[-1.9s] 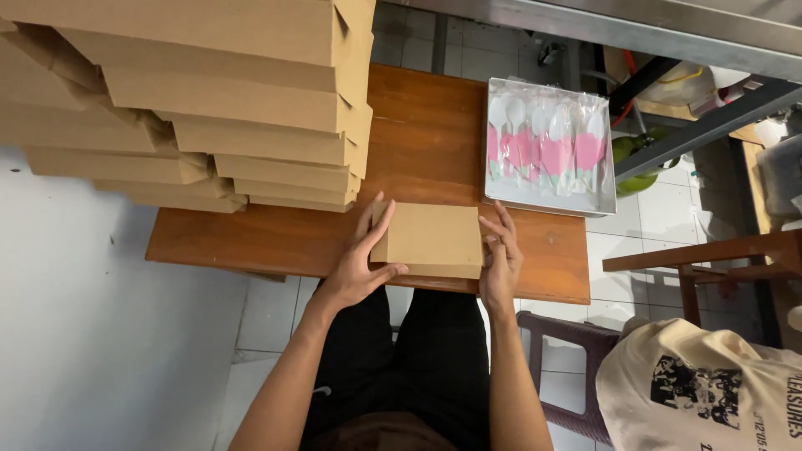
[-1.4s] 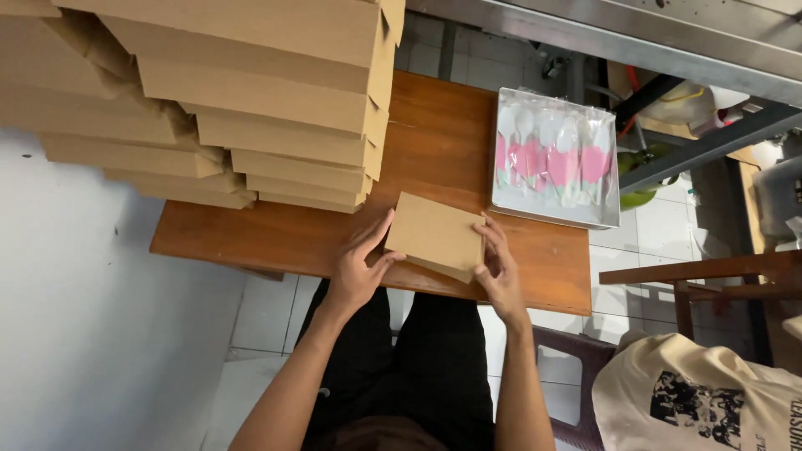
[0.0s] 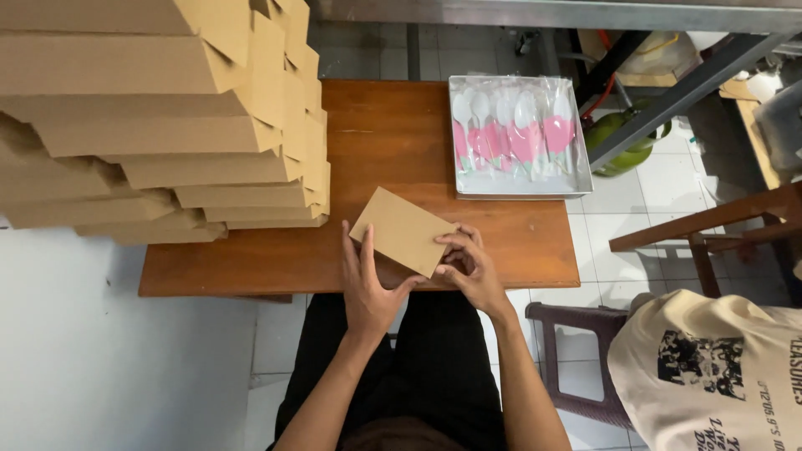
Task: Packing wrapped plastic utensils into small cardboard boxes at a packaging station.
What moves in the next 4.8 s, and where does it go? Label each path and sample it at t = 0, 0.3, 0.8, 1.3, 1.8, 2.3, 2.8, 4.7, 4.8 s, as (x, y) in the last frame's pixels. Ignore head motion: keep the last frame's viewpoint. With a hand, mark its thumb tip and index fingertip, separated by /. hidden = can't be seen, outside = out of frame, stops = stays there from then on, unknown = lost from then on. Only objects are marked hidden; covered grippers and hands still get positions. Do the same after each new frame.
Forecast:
small brown cardboard box: (403, 233) (401, 230) (400, 240) (399, 239) (401, 238) (473, 159) outside outside outside
left hand: (425, 274)/(364, 219) (395, 262)/(368, 223) (353, 259)/(351, 230) (354, 261)/(348, 245) (350, 264)/(349, 258) (354, 255)/(346, 247) (357, 247)/(347, 244) (350, 251)/(349, 252) (344, 246)/(345, 252)
right hand: (434, 269)/(438, 239) (435, 272)/(437, 236) (428, 284)/(431, 242) (427, 277)/(429, 237) (429, 277)/(430, 238) (499, 217)/(516, 174) outside unknown

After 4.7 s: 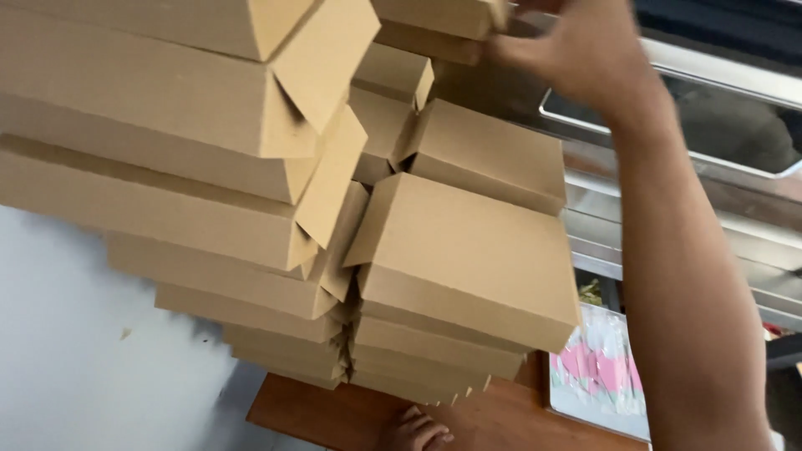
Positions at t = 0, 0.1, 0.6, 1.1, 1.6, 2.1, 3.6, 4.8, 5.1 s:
small brown cardboard box: hidden (517, 45) (594, 397) outside (491, 431) (499, 430) (490, 440) (493, 432) (502, 425)
left hand: (447, 436)/(445, 437) (447, 432)/(445, 437) outside/(456, 440) outside/(469, 404) outside/(442, 404) outside/(452, 406) outside/(458, 404) outside/(455, 405) outside/(465, 400)

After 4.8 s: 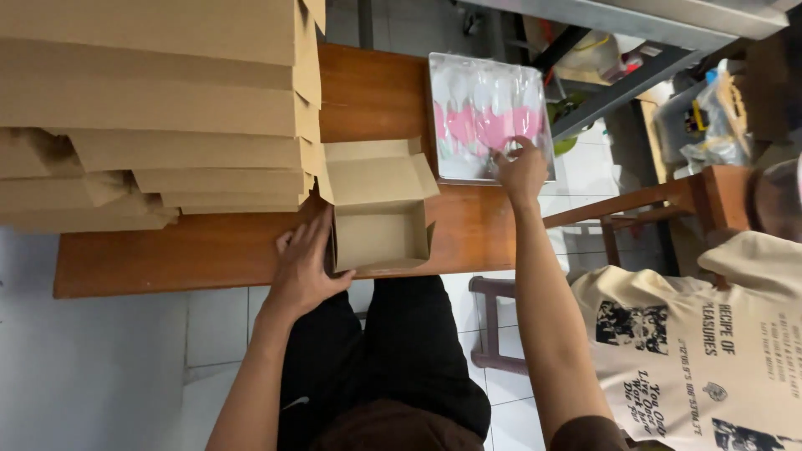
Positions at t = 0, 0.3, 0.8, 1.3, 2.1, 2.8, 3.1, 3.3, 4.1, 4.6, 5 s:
small brown cardboard box: (378, 215) (388, 206) (388, 201) (386, 201) (385, 201) (384, 193) (388, 192) (381, 194) stops
wrapped plastic spoon with pink napkin: (525, 120) (522, 122) (531, 115) (532, 90) (448, 182) (373, 209) (365, 212) (362, 215) (375, 221) stops
left hand: (353, 272)/(331, 201) (358, 264)/(341, 192) (361, 263)/(343, 190) (356, 264)/(339, 189) (358, 266)/(338, 192) (359, 265)/(338, 189) (357, 263)/(340, 190) (357, 261)/(339, 188) (356, 266)/(337, 194) (363, 273)/(340, 190) (353, 204)/(345, 188)
right hand: (497, 153)/(513, 138) (502, 152)/(510, 141) (513, 136)/(519, 129) (532, 122)/(552, 111) (441, 193)/(442, 193) (382, 233)/(373, 196) (379, 227)/(372, 203) (372, 227)/(380, 220) (398, 213)/(392, 194) (428, 222)/(436, 196) (423, 219)/(421, 203)

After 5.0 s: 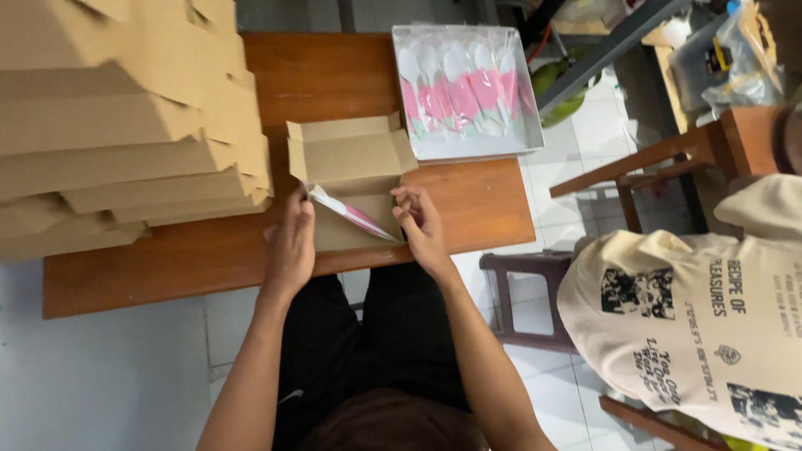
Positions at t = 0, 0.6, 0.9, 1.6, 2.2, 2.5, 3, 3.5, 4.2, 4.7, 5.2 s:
small brown cardboard box: (352, 190) (352, 193) (353, 192) (356, 187) (360, 188) (358, 187) (363, 187) (362, 186) (361, 186) (366, 202) (358, 218)
left hand: (313, 202)/(311, 185) (300, 189)/(306, 181) (319, 198)/(318, 194) (319, 199)/(317, 193) (306, 190)/(320, 202) (317, 196)/(311, 183) (323, 200)/(308, 174) (320, 207)/(318, 192) (318, 201)/(322, 199) (320, 192)/(308, 165) (281, 220)/(312, 179)
right hand: (398, 208)/(394, 191) (396, 206)/(396, 198) (400, 205)/(398, 197) (405, 203)/(401, 182) (406, 204)/(400, 188) (406, 204)/(401, 187) (408, 205)/(404, 188) (409, 204)/(403, 186) (410, 204)/(405, 187) (413, 205)/(427, 196) (404, 216)/(409, 187)

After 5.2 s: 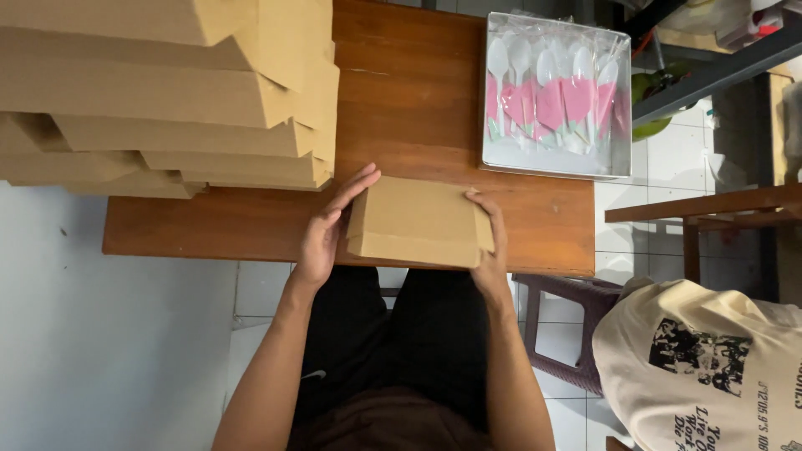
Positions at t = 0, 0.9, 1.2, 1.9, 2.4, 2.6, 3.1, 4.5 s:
left hand: (342, 215)/(379, 175) (381, 245)/(361, 200) (374, 246)/(363, 208) (356, 240)/(358, 221) (359, 235)/(360, 225) (360, 234)/(358, 222) (357, 226)/(355, 216) (353, 233)/(357, 239)
right hand: (462, 227)/(475, 198) (476, 232)/(473, 197) (449, 249)/(463, 197) (439, 274)/(449, 222) (435, 268)/(448, 213) (435, 268)/(448, 211) (432, 257)/(447, 206) (440, 254)/(460, 198)

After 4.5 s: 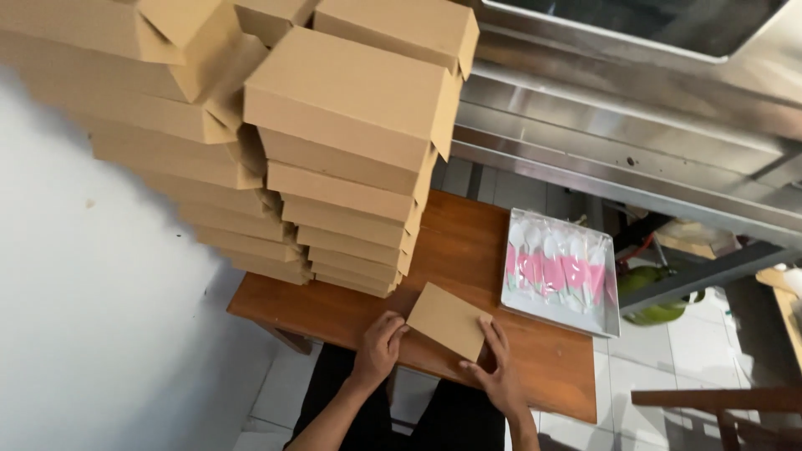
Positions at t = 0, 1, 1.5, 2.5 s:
small brown cardboard box: (449, 322) (457, 329) (482, 317) (641, 171)
left hand: (403, 327)/(405, 333) (407, 322)/(406, 328) (396, 341)/(399, 336) (388, 365)/(403, 337)
right hand: (464, 364)/(484, 321) (465, 372)/(488, 338) (488, 360)/(513, 331) (651, 257)/(700, 227)

